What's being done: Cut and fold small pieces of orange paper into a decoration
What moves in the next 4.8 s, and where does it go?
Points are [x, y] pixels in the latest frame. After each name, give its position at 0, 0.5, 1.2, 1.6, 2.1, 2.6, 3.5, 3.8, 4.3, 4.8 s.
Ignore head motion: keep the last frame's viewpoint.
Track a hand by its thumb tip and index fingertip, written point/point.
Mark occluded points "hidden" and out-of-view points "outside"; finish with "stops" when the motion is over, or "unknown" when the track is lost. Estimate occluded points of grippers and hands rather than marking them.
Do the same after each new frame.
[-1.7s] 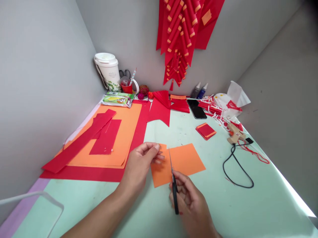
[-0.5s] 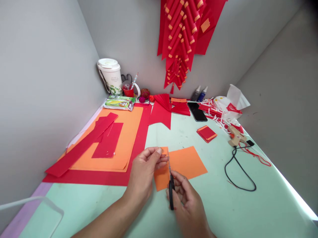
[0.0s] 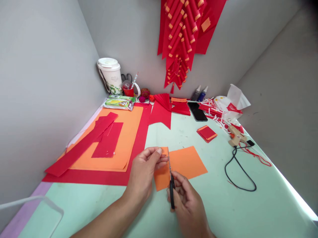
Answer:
black-handled scissors: [171, 180] [199, 157] [195, 156] stops
small orange paper square: [164, 151] [169, 154] [176, 167] [177, 162] [173, 160] [170, 161] stops
small orange paper square: hidden hidden hidden hidden hidden [178, 175] [180, 183] stops
left hand: [162, 148]/[163, 152] [168, 152]/[168, 156] [177, 163]/[176, 164] [176, 160]/[176, 163] [173, 160]/[171, 162] [170, 162]/[169, 168] stops
right hand: [170, 188]/[169, 174] [204, 166]/[200, 156] [180, 164]/[177, 166] [182, 158]/[182, 163] [180, 162]/[179, 164] [181, 175]/[180, 173] [183, 187]/[180, 180] [183, 187]/[181, 183] stops

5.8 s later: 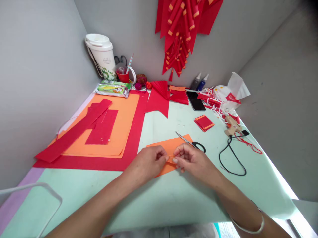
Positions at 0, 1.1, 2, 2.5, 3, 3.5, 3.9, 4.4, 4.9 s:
small orange paper square: [169, 158] [170, 157] [171, 157] [171, 158] [171, 159] [172, 157] [172, 154] stops
left hand: [168, 157]/[166, 163] [167, 156]/[166, 161] [170, 158]/[168, 163] [170, 159]/[168, 165] [171, 160]/[168, 166] [172, 159]/[169, 163] [175, 158]/[170, 162] [174, 156]/[170, 160] [171, 157]/[168, 158]
right hand: [175, 159]/[175, 157] [174, 158]/[174, 157] [175, 158]/[175, 161] [175, 158]/[175, 160] [176, 159]/[175, 161] [175, 156]/[176, 160] [176, 153]/[177, 160] stops

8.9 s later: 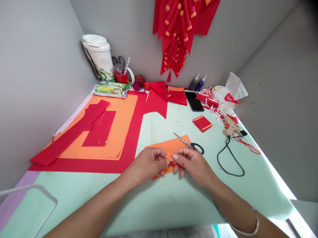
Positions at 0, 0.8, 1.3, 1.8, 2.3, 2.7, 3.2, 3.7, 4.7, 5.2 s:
small orange paper square: [169, 157] [170, 157] [170, 157] [170, 158] [174, 154] [172, 155] [162, 148] [151, 137] stops
small orange paper square: hidden hidden hidden hidden hidden hidden hidden [158, 156] [157, 160] [158, 164]
left hand: [169, 162]/[165, 165] [172, 162]/[166, 163] [171, 162]/[166, 164] [170, 163]/[166, 165] [169, 162]/[168, 161] [170, 157]/[169, 161] [163, 149]/[160, 154] [150, 137]/[148, 142] stops
right hand: [174, 156]/[173, 161] [174, 156]/[171, 153] [174, 156]/[171, 154] [175, 155]/[172, 159] [178, 151]/[176, 157] [175, 153]/[175, 159] [175, 153]/[174, 157] [166, 154]/[165, 152] [161, 160]/[159, 161] [161, 166]/[159, 165]

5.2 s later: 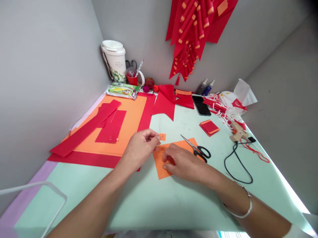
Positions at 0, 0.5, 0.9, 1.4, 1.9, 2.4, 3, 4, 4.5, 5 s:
small orange paper square: [162, 137] [163, 137] [163, 138] [164, 138] [164, 138] [167, 144] [172, 150] [171, 148] [172, 147] [169, 143]
small orange paper square: [165, 163] [166, 166] [167, 173] [168, 177] [168, 177] [172, 159] [173, 153] hidden hidden hidden
left hand: [161, 137]/[160, 142] [162, 138]/[161, 142] [162, 138]/[160, 142] [162, 138]/[161, 143] [163, 139]/[161, 143] [165, 144]/[165, 149] [169, 151]/[170, 157] [169, 148]/[168, 151] [170, 149]/[170, 152] [168, 144]/[166, 149]
right hand: [168, 165]/[167, 164] [168, 168]/[167, 169] [170, 181]/[168, 173] [173, 181]/[170, 176] [174, 179]/[170, 175] [177, 161]/[179, 161] [177, 153]/[176, 153] [174, 155]/[171, 143] [175, 153]/[172, 145] [175, 151]/[174, 141]

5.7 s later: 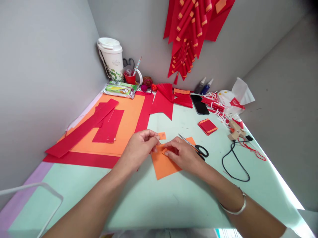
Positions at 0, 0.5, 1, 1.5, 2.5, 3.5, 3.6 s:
small orange paper square: [162, 136] [165, 142] [170, 148] [169, 152] [172, 146] stops
small orange paper piece: [163, 151] [171, 143] [171, 147] hidden hidden hidden hidden
left hand: [161, 137]/[159, 143] [164, 142]/[162, 147] [167, 149]/[168, 154] [168, 153]/[169, 159] [176, 150]/[175, 155] [172, 150]/[172, 155] [173, 149]/[172, 153]
right hand: [168, 152]/[163, 149] [179, 145]/[174, 143] [175, 150]/[173, 149] [172, 153]/[171, 154] [175, 143]/[174, 143] [176, 147]/[174, 146] [176, 144]/[174, 144]

